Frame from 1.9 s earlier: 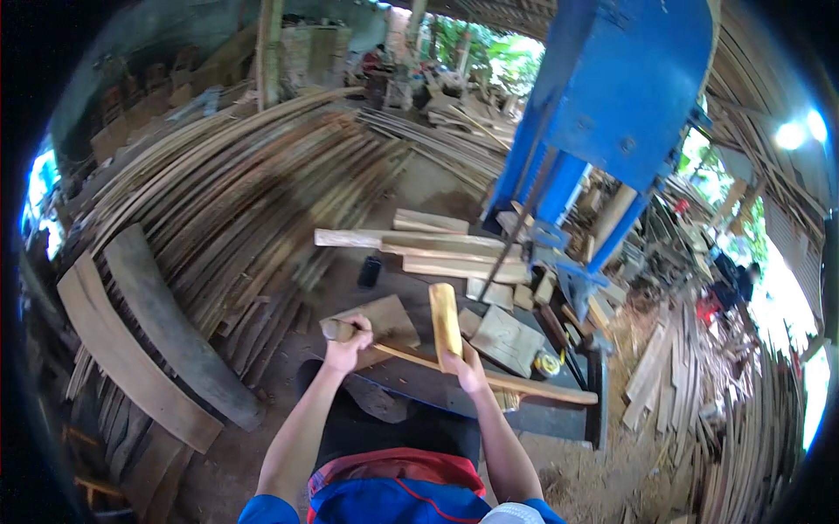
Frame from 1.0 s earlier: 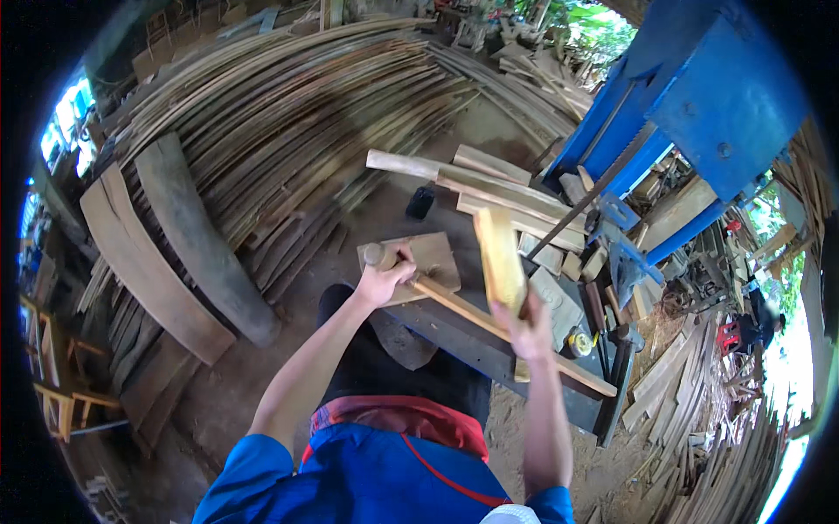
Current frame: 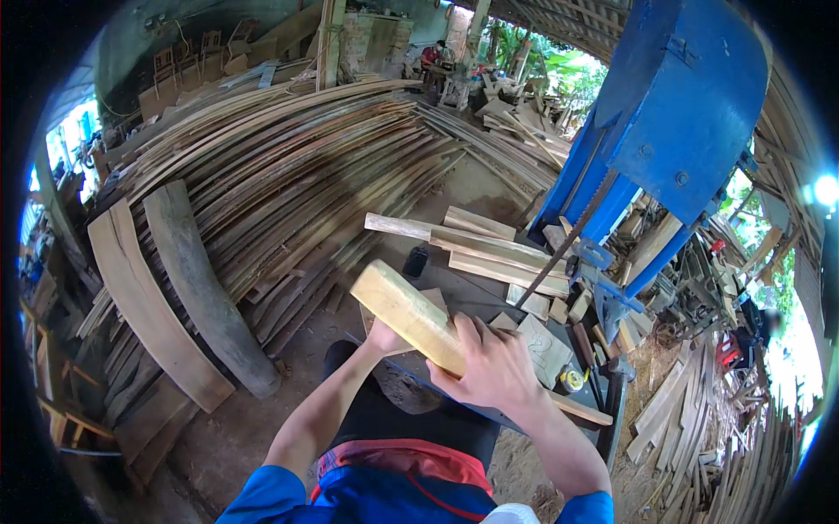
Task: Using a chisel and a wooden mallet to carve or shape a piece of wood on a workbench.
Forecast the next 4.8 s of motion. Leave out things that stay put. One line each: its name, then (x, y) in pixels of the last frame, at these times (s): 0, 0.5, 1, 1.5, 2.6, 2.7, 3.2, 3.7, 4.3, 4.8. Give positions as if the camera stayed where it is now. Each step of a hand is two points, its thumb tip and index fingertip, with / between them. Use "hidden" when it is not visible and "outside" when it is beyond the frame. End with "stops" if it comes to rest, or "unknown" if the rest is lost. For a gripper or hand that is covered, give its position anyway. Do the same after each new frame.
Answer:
wood-handled chisel: (386, 316) (386, 318) (393, 306) (380, 303) (372, 293) (384, 289) (360, 308) (369, 313) (373, 308) (371, 302)
yellow wooden block mallet: (413, 317) (425, 307) (449, 272) (407, 257) (500, 318) (498, 320) (485, 336) stops
long narrow wooden strip: (553, 400) (553, 400) (553, 400) hidden (501, 369) (503, 369) (508, 387) (505, 379) stops
left hand: (418, 326)/(419, 306) (415, 326)/(418, 306) (415, 309)/(408, 313) (409, 306)/(407, 309) (388, 278)/(377, 292) (402, 277)/(389, 290) (364, 287)/(360, 305) (379, 299)/(375, 313) (382, 300)/(378, 311) (382, 292)/(378, 305)
right hand: (439, 363)/(459, 321) (441, 367)/(473, 334) (461, 329)/(494, 299) (437, 340)/(469, 293) (498, 338)/(505, 336) (492, 343)/(500, 339) (480, 360)/(492, 351) (485, 355)/(492, 347) stops

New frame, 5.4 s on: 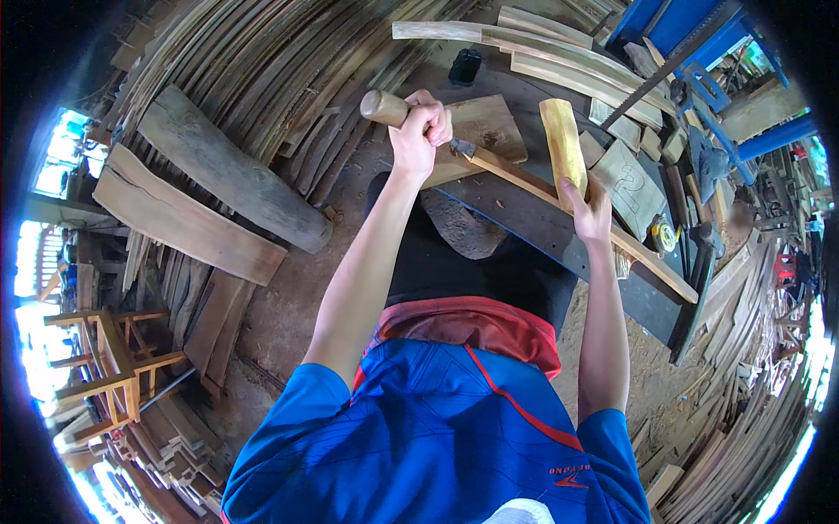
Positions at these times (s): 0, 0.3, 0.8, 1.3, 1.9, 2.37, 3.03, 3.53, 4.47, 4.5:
wood-handled chisel: (416, 123) (434, 131) (423, 141) (438, 131) (450, 120) (460, 112) (413, 106) (411, 112) (472, 80) (472, 80)
yellow wooden block mallet: (565, 151) (566, 151) (565, 151) (562, 90) (437, 107) (551, 104) (562, 171) (550, 175) (546, 181) (546, 181)
long narrow wooden strip: (586, 217) (586, 218) (587, 214) (574, 214) (574, 214) (574, 214) (542, 209) (569, 255) (568, 262) (568, 262)
left hand: (432, 105)/(425, 122) (464, 124)/(454, 131) (449, 129)/(440, 141) (473, 126)/(463, 136) (473, 120)/(474, 99) (495, 110)/(482, 121) (433, 89)/(424, 106) (430, 94)/(420, 111) (503, 67)/(481, 81) (504, 67)/(482, 82)
right hand: (566, 180)/(571, 173) (567, 180)/(572, 177) (566, 180)/(571, 171) (571, 173)/(595, 144) (516, 189)/(541, 126) (565, 166)/(572, 149) (551, 198)/(561, 202) (536, 208)/(552, 210) (534, 214)/(549, 216) (534, 214)/(549, 216)

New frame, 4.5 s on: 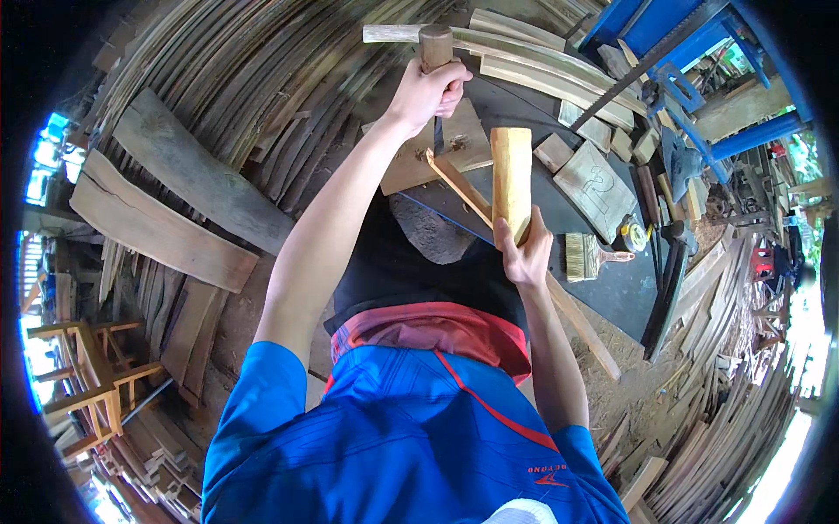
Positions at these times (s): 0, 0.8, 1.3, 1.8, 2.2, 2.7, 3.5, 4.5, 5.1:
wood-handled chisel: (437, 85) (433, 87) (399, 101) (366, 114) (339, 116) (330, 122) (327, 139) (346, 149) (375, 124)
yellow wooden block mallet: (511, 185) (508, 188) (493, 196) (492, 171) (461, 177) (479, 190) (496, 178) (495, 143) (575, 257)
long narrow wooden strip: (535, 265) (536, 266) (537, 272) (541, 258) (540, 235) (529, 239) (529, 242) (493, 233) (498, 251)
left hand: (469, 71)/(446, 87) (463, 70)/(442, 88) (426, 90)/(409, 107) (383, 93)/(373, 109) (351, 95)/(343, 112) (350, 103)/(337, 123) (336, 121)/(334, 139) (371, 138)/(362, 152) (408, 124)/(393, 133)
right hand: (500, 218)/(515, 220) (496, 223)/(513, 221) (482, 235)/(504, 219) (480, 211)/(505, 192) (466, 220)/(492, 186) (469, 236)/(492, 206) (481, 220)/(498, 202) (496, 181)/(501, 176) (554, 285)/(569, 273)

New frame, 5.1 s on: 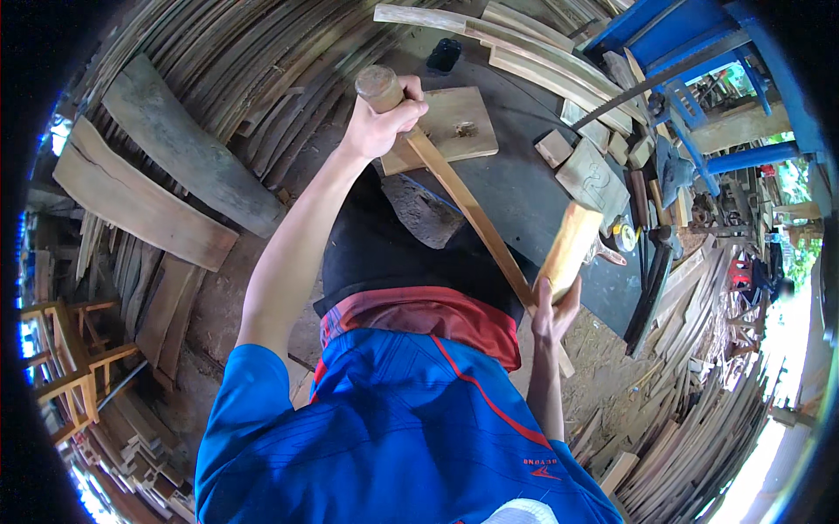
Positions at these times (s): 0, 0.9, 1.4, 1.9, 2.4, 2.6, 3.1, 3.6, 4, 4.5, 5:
wood-handled chisel: (391, 102) (382, 106) (383, 98) (371, 105) (367, 120) (376, 115) (398, 113) (432, 83) (454, 66) (446, 68) (453, 62)
yellow wooden block mallet: (568, 253) (648, 265) (613, 184) (585, 174) (583, 183) (579, 181) (570, 164) (534, 85) (542, 51) (491, 61) (493, 57)
long narrow wooden strip: (493, 241) (532, 225) (545, 188) (551, 191) (542, 188) (543, 190) (500, 239) stops
left hand: (424, 106)/(407, 114) (411, 102)/(399, 111) (408, 87)/(394, 102) (392, 86)/(378, 104) (386, 101)/(382, 117) (405, 103)/(391, 116) (431, 107)/(419, 116) (464, 87)/(450, 91) (482, 87)/(464, 88) (482, 86)/(468, 85) (489, 85)/(480, 78)
right hand: (547, 278)/(561, 268) (636, 302)/(653, 290) (605, 212)/(616, 214) (586, 196)/(590, 200) (581, 206)/(586, 203) (580, 203)/(585, 200) (565, 194)/(586, 189) (542, 144)/(576, 134) (551, 116)/(588, 108) (522, 107)/(569, 97) (514, 106)/(561, 96)

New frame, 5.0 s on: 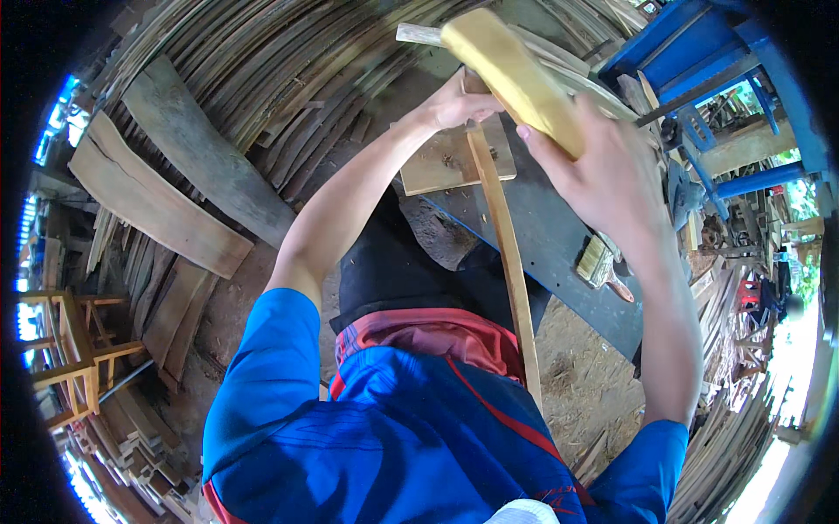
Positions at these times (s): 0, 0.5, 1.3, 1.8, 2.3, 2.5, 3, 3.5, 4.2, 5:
wood-handled chisel: (473, 85) (475, 86) (479, 83) (437, 89) (358, 118) (327, 129) (326, 138) (331, 158) (389, 92) (444, 74)
yellow wooden block mallet: (514, 84) (504, 64) (613, 163) (563, 271) (591, 225) (587, 220) (568, 212) (564, 187) (555, 164) (572, 144)
long narrow wooden strip: (511, 262) (511, 262) (511, 262) (549, 227) (551, 228) (549, 223) (545, 215) (537, 203) (537, 209) (538, 212)
left hand: (508, 109)/(499, 102) (507, 104)/(495, 101) (502, 107)/(488, 103) (470, 91)/(455, 100) (353, 87)/(351, 111) (312, 100)/(316, 122) (340, 110)/(335, 134) (340, 131)/(336, 156) (407, 65)/(400, 90) (475, 64)/(465, 83)
right hand: (534, 134)/(578, 123) (523, 125)/(574, 109) (591, 201)/(590, 190) (550, 304)/(564, 281) (576, 246)/(587, 233) (575, 241)/(582, 234) (560, 243)/(584, 222) (541, 211)/(566, 205) (545, 192)/(555, 191) (560, 171)/(574, 173)

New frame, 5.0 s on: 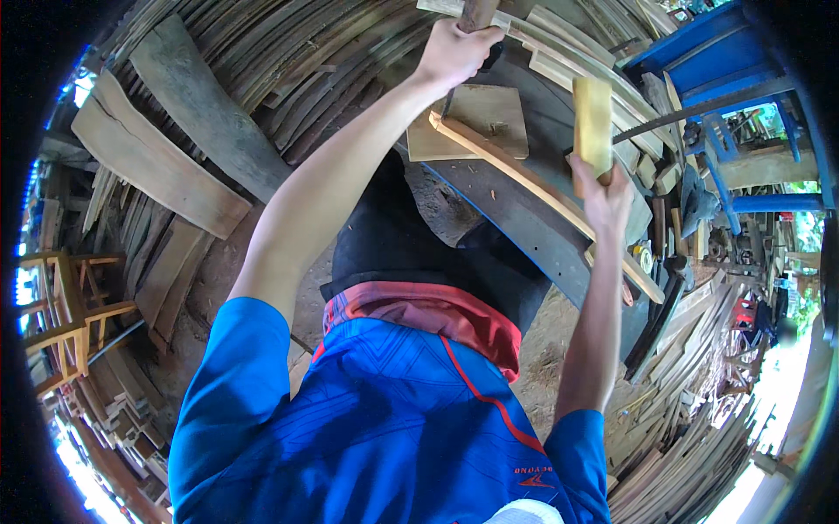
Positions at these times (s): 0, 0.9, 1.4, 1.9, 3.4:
wood-handled chisel: (467, 42) (473, 39) (465, 40) (468, 45) (425, 46)
yellow wooden block mallet: (593, 131) (531, 19) (527, 28) (531, 37) (538, 121)
left hand: (500, 36)/(487, 54) (500, 44)/(484, 58) (507, 38)/(486, 53) (495, 36)/(482, 52) (456, 31)/(439, 52)
right hand: (577, 156)/(591, 161) (545, 7)/(556, 35) outside/(551, 24) (549, 19)/(551, 32) (534, 134)/(530, 130)

